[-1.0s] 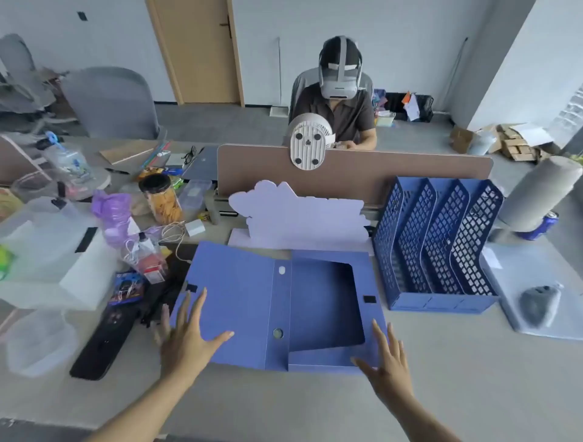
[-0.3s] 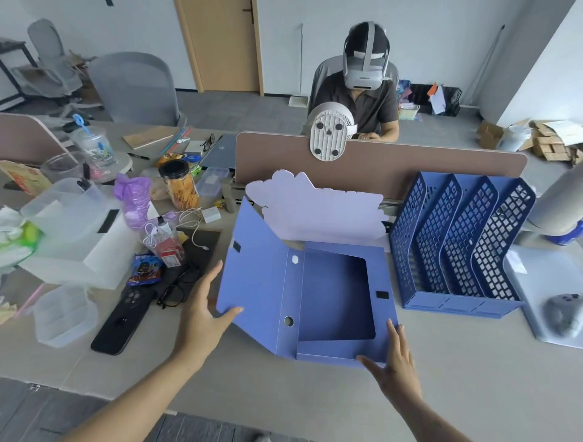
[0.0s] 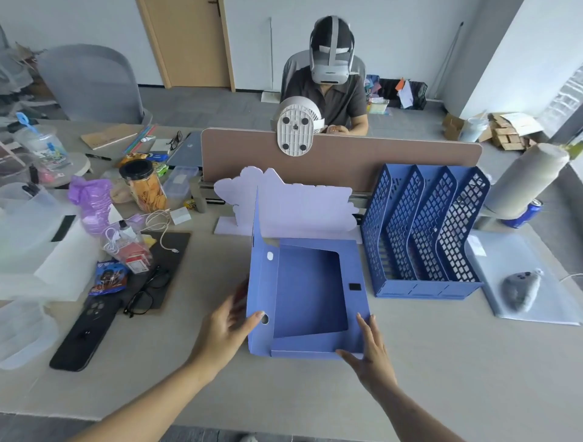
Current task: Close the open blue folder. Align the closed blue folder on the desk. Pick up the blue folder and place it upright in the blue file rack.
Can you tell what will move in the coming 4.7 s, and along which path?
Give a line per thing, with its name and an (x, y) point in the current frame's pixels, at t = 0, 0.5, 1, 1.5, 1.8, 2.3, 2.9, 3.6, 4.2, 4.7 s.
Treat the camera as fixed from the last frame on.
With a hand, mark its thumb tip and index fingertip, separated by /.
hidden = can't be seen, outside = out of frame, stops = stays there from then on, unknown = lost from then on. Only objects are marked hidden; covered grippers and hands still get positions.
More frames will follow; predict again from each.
blue box folder: (305, 293) (320, 291) (322, 289) (323, 297) (323, 298) (322, 298) (324, 298) (315, 270) (464, 220) (484, 225)
left hand: (260, 313)/(253, 279) (346, 337)/(348, 302) (311, 315)/(296, 278) (309, 320)/(274, 282) (308, 321)/(276, 283) (309, 321)/(280, 278) (311, 324)/(288, 272) (299, 308)/(275, 249) (413, 260)/(415, 173) (512, 187)/(474, 171)
right hand: (338, 351)/(357, 315) (376, 310)/(367, 296) (360, 326)/(368, 293) (360, 343)/(372, 311) (360, 349)/(372, 317) (359, 335)/(372, 306) (362, 301)/(363, 283) (347, 304)/(370, 257) (533, 253)/outside (481, 257)/(562, 215)

